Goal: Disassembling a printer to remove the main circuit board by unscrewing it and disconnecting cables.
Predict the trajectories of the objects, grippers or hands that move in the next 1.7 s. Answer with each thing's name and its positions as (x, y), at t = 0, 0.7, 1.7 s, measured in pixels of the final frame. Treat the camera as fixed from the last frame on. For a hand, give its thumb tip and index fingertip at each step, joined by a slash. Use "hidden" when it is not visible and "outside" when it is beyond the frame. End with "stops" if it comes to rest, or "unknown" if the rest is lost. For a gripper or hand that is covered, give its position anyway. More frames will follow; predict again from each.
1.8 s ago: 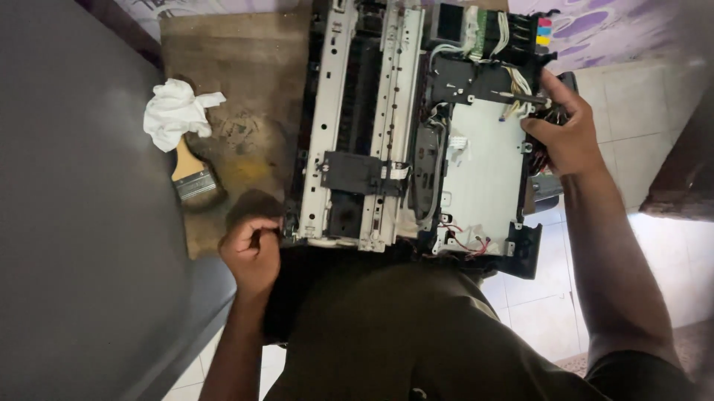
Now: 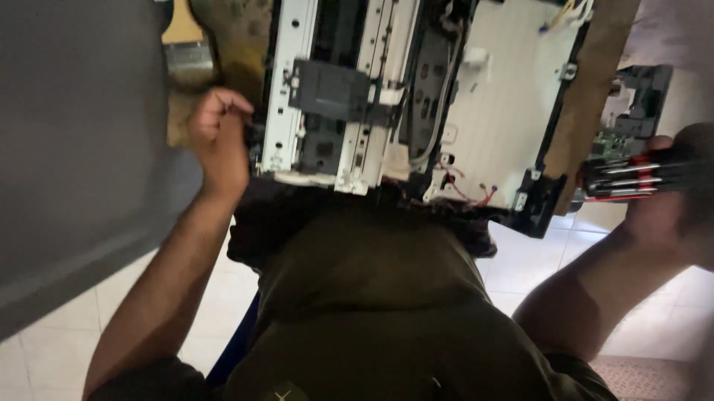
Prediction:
bunch of red and black screwdrivers: hidden (567, 156) (573, 142)
left hand: (236, 114)/(249, 114) (251, 120)/(264, 120) (250, 111)/(264, 108)

